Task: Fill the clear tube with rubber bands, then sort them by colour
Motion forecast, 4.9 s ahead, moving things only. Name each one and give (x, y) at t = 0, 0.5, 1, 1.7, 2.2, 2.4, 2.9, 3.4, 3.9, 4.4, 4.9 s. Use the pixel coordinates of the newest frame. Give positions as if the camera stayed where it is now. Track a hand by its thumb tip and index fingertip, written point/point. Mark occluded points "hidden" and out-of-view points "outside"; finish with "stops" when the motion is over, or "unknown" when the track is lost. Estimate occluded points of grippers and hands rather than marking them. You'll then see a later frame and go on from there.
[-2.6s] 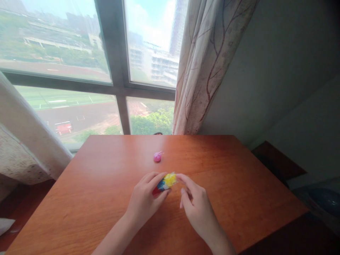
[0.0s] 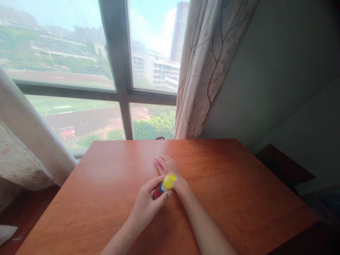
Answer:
clear tube of coloured rubber bands: (161, 190) (161, 190) (161, 191) (163, 200) (159, 189) (159, 190) (158, 187) (163, 195) (162, 194) (161, 189) (108, 170)
pink tube cap: (158, 164) (180, 171) (174, 174) (174, 177) (173, 174) (172, 173) (170, 173) (176, 182) (174, 177) (171, 172) (116, 156)
left hand: (170, 191)/(171, 178) (171, 191)/(171, 178) (170, 190)/(171, 180) (172, 191)/(173, 190) (167, 187)/(167, 181) (168, 187)/(169, 180) (165, 186)/(165, 180) (173, 195)/(173, 191) (173, 191)/(172, 187) (165, 189)/(168, 175) (110, 168)/(106, 164)
right hand: (157, 167)/(153, 161) (185, 163)/(175, 167) (176, 173)/(171, 168) (174, 179)/(171, 171) (178, 173)/(170, 167) (171, 176)/(170, 169) (178, 172)/(172, 163) (174, 176)/(170, 169) (172, 181)/(173, 171) (171, 172)/(171, 165) (169, 173)/(167, 171)

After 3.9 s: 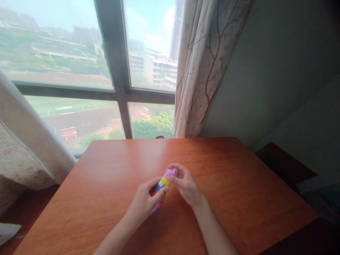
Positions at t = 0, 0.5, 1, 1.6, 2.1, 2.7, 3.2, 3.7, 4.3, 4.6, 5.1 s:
clear tube of coloured rubber bands: (158, 192) (157, 186) (105, 169) (172, 171) (188, 170) (195, 169) stops
pink tube cap: (171, 175) (168, 170) (115, 155) (164, 156) (183, 158) (187, 157) stops
left hand: (170, 189)/(170, 185) (163, 187)/(166, 173) (109, 167)/(104, 163) (160, 176)/(157, 169) (158, 180)/(157, 174) (163, 187)/(164, 175) (159, 191)/(167, 185) (159, 192)/(167, 188) stops
right hand: (169, 179)/(170, 169) (169, 170)/(169, 164) (166, 171)/(165, 170) (172, 179)/(174, 165) (185, 175)/(189, 163) (172, 178)/(168, 176) (154, 180)/(157, 194) stops

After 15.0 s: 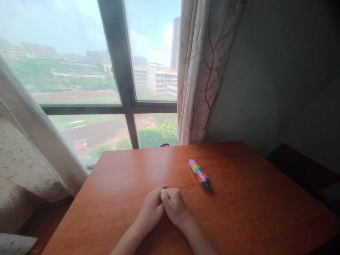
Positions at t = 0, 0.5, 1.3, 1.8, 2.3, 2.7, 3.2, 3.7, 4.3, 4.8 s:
clear tube of coloured rubber bands: (200, 175) (200, 175) (200, 175) (196, 174) (166, 179) (166, 188) (167, 188) (161, 188) (159, 186) (158, 184)
pink tube cap: (192, 163) (192, 163) (192, 163) (189, 164) (165, 163) (177, 173) (183, 184) (178, 185) (175, 183) (174, 183)
left hand: (166, 200)/(173, 195) (164, 201)/(173, 193) (170, 198)/(173, 194) (170, 198)/(173, 196) (171, 194)/(167, 173) (169, 195)/(169, 179) (166, 189)/(164, 182) (158, 179)/(158, 188) (153, 177)/(154, 183) (153, 178)/(152, 176)
right hand: (162, 190)/(165, 205) (162, 194)/(167, 205) (186, 175)/(182, 169) (194, 177)/(195, 171) (168, 183)/(167, 175) (176, 177)/(176, 169) (181, 174)/(182, 188) (173, 182)/(174, 188) (171, 182)/(171, 182) (171, 182)/(171, 182)

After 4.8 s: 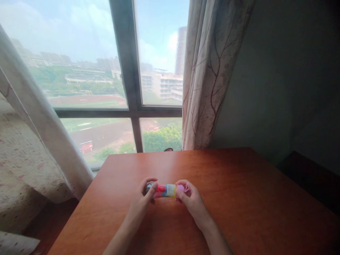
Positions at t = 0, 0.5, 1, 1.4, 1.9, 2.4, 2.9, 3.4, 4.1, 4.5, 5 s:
clear tube of coloured rubber bands: (164, 191) (166, 186) (159, 185) (160, 184) (161, 186) (152, 181) (133, 179) (101, 178) stops
pink tube cap: (180, 191) (182, 192) (178, 190) (178, 190) (178, 197) (177, 191) (167, 190) (134, 172) (139, 168) (144, 165) (133, 177)
left hand: (158, 183)/(157, 182) (162, 187)/(157, 178) (154, 180)/(151, 179) (156, 184)/(152, 174) (161, 193)/(160, 184) (152, 182)/(151, 179) (137, 176)/(133, 176) (107, 172)/(105, 173) stops
right hand: (176, 189)/(176, 188) (180, 184)/(176, 191) (171, 196)/(173, 185) (172, 194)/(174, 185) (177, 186)/(171, 194) (170, 194)/(173, 184) (170, 184)/(167, 184) (131, 177)/(130, 172) (139, 164)/(137, 163) (142, 166)/(142, 161) (133, 182)/(127, 175)

